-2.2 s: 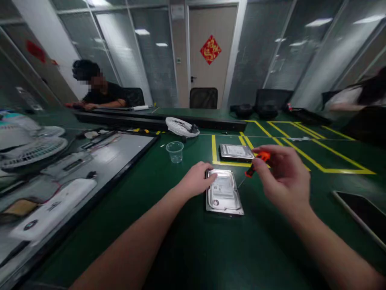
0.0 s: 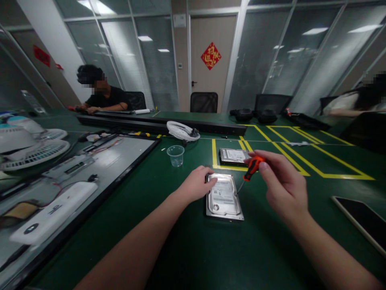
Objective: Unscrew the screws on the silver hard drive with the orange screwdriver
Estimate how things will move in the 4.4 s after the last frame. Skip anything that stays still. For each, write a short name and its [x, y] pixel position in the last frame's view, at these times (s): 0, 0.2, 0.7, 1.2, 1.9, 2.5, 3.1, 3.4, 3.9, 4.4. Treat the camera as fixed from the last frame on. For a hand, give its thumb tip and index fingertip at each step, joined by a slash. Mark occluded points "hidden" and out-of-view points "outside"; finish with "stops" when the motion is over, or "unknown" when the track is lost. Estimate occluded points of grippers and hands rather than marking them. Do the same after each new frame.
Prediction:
right hand: [259, 165]/[254, 153] [258, 166]/[254, 153] [262, 165]/[254, 154] [257, 168]/[252, 156] [254, 169]/[250, 155] [250, 169]/[250, 154] [252, 170]/[254, 157] [261, 166]/[256, 153] [257, 166]/[254, 152] [254, 168]/[252, 154]

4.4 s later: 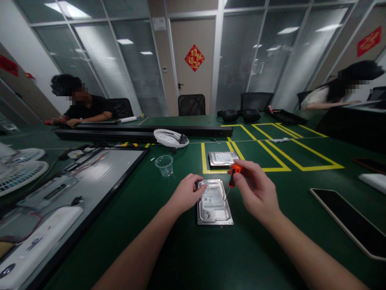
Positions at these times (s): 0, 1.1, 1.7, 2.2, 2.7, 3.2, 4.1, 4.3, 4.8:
right hand: [236, 176]/[234, 163] [242, 173]/[235, 161] [235, 175]/[240, 166] [235, 176]/[239, 165] [245, 173]/[235, 160] [238, 174]/[238, 160] [242, 173]/[236, 159] [235, 175]/[236, 162] [236, 175]/[239, 162]

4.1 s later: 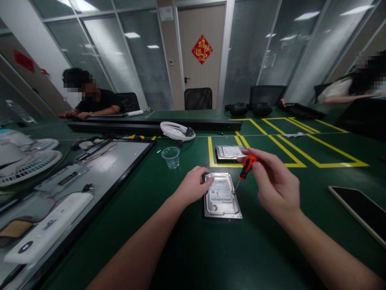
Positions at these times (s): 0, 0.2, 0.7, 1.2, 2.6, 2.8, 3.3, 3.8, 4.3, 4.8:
right hand: [254, 165]/[248, 150] [245, 168]/[248, 153] [247, 167]/[251, 153] [253, 166]/[247, 151] [249, 167]/[250, 151] [249, 167]/[248, 153] [247, 167]/[247, 153] [247, 167]/[250, 153] [253, 165]/[249, 152] [256, 164]/[248, 151]

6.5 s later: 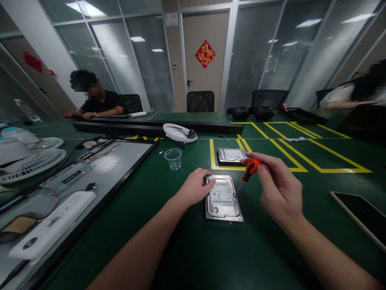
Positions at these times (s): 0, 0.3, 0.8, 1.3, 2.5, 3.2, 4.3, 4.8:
right hand: [259, 167]/[252, 154] [249, 170]/[254, 156] [250, 169]/[255, 156] [252, 169]/[252, 155] [256, 169]/[255, 156] [250, 169]/[254, 157] [253, 169]/[255, 157] [261, 168]/[253, 154]

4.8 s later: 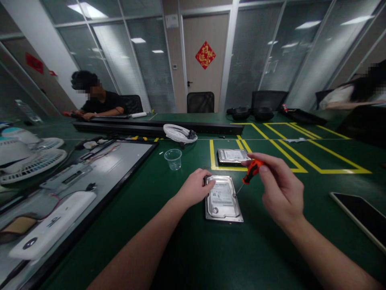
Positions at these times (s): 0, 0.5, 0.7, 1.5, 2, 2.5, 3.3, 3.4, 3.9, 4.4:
right hand: [261, 168]/[253, 155] [260, 169]/[254, 156] [255, 169]/[255, 157] [252, 169]/[255, 157] [258, 169]/[253, 156] [261, 168]/[253, 155] [264, 167]/[254, 153] [261, 167]/[253, 154] [254, 169]/[253, 158] [252, 169]/[255, 158]

